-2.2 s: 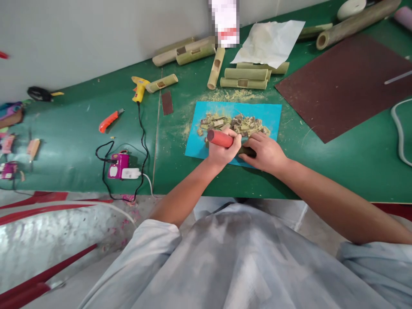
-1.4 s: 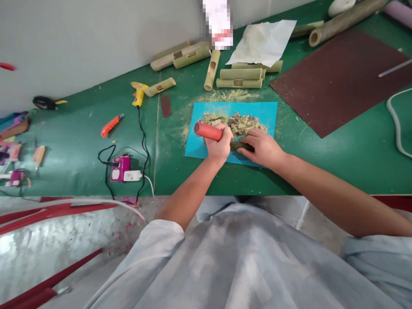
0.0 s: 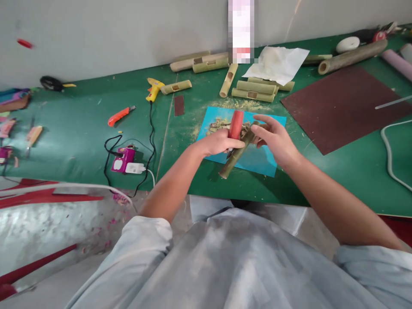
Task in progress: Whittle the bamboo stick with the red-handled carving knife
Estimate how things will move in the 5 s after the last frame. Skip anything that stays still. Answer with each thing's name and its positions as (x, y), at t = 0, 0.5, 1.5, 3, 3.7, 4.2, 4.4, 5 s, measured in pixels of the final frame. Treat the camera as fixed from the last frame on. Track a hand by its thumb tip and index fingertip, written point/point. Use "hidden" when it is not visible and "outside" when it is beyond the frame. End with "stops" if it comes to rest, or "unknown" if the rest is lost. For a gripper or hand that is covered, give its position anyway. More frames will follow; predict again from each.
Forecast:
red-handled carving knife: (236, 129) (200, 132) (223, 139) (225, 139) (224, 133) (223, 129) (224, 131) (220, 137)
left hand: (247, 146)/(237, 146) (225, 125)/(219, 136) (240, 136)/(235, 143) (240, 134)/(235, 143) (239, 128)/(231, 140) (242, 124)/(234, 138) (245, 126)/(235, 140) (239, 133)/(233, 145)
right hand: (248, 128)/(250, 123) (260, 150)/(257, 146) (243, 157)/(245, 155) (242, 156)/(244, 156) (241, 154)/(244, 155) (240, 156)/(243, 154) (241, 157)/(242, 155) (241, 160)/(241, 157)

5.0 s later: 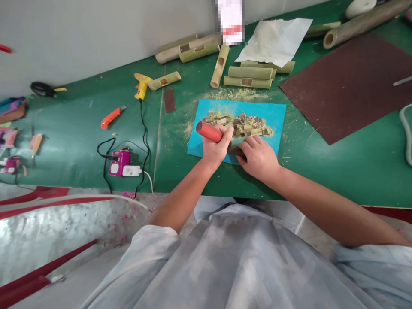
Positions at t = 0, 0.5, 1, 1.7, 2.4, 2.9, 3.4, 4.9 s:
red-handled carving knife: (212, 133) (216, 133) (210, 124) (218, 129) (221, 126) (216, 125) (225, 129) (197, 130)
dark green bamboo stick: (234, 150) (237, 148) (236, 144) (236, 145) (237, 146) (236, 144) (238, 144) (234, 139)
left hand: (232, 127)/(228, 141) (236, 125)/(227, 139) (230, 118)/(225, 134) (238, 120)/(229, 135) (238, 122)/(227, 136) (237, 118)/(231, 133) (237, 122)/(227, 137) (212, 115)/(217, 127)

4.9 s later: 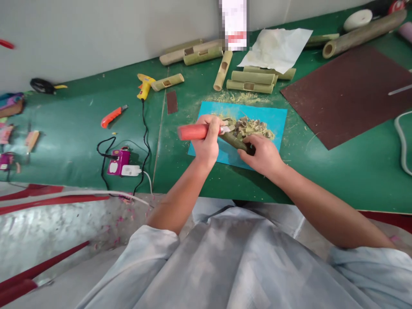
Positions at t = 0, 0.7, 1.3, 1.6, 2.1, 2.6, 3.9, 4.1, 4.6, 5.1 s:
red-handled carving knife: (201, 131) (201, 138) (197, 139) (205, 143) (223, 141) (227, 138) (229, 135) (229, 136) (226, 136) (221, 137)
dark green bamboo stick: (235, 142) (235, 142) (235, 149) (239, 150) (244, 145) (247, 143) (248, 143) (248, 143) (247, 143) (245, 144)
left hand: (217, 117)/(220, 129) (215, 122)/(221, 128) (212, 127)/(215, 138) (223, 133)/(225, 144) (242, 141)/(242, 136) (246, 146)/(246, 139) (246, 139)/(247, 139) (246, 140)/(246, 140) (244, 139)/(244, 140) (241, 139)/(240, 140)
right hand: (241, 151)/(242, 148) (239, 156)/(238, 141) (247, 149)/(239, 139) (256, 151)/(250, 147) (258, 140)/(248, 143) (255, 136)/(247, 140) stops

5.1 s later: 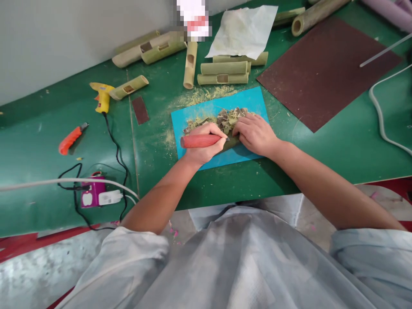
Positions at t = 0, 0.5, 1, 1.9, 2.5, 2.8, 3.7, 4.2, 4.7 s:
red-handled carving knife: (203, 141) (203, 143) (200, 147) (209, 140) (211, 141) (210, 140) (209, 140) (204, 144) (199, 149)
left hand: (225, 138)/(224, 140) (224, 139)/(223, 141) (219, 141)/(219, 144) (229, 137)/(231, 139) (229, 138)/(233, 138) (228, 138)/(232, 139) (230, 138)/(231, 139) (225, 138)/(225, 142) (220, 139)/(218, 145)
right hand: (240, 133)/(235, 137) (240, 133)/(235, 137) (241, 133)/(236, 138) (240, 134)/(235, 138) (240, 134)/(236, 138) (240, 134)/(235, 137) (235, 137)/(233, 137) (233, 145)/(235, 139) (234, 145)/(234, 139)

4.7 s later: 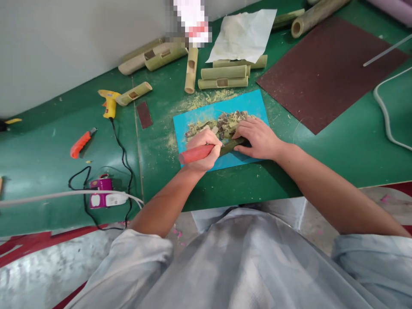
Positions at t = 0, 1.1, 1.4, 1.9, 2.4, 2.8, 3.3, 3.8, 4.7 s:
red-handled carving knife: (200, 153) (193, 143) (192, 142) (194, 144) (200, 149) (204, 143) (204, 133) (203, 131) (203, 136)
left hand: (220, 143)/(219, 149) (211, 131)/(212, 142) (211, 130)/(211, 140) (211, 132)/(213, 142) (218, 136)/(218, 142) (219, 129)/(219, 139) (221, 122)/(217, 135) (220, 121)/(216, 134) (218, 124)/(214, 138)

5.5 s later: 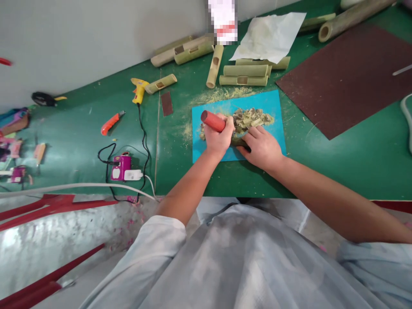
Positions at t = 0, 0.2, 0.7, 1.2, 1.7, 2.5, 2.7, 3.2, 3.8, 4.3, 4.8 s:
red-handled carving knife: (215, 123) (216, 124) (211, 118) (215, 121) (222, 123) (214, 122) (216, 125) (215, 128) (213, 131) (217, 132) (211, 127)
left hand: (233, 113)/(229, 128) (234, 116)/(229, 129) (229, 111)/(226, 126) (233, 115)/(228, 128) (237, 116)/(227, 130) (234, 114)/(229, 129) (235, 115)/(230, 130) (233, 119)/(229, 132) (232, 122)/(229, 134) (235, 124)/(230, 135) (228, 117)/(226, 135)

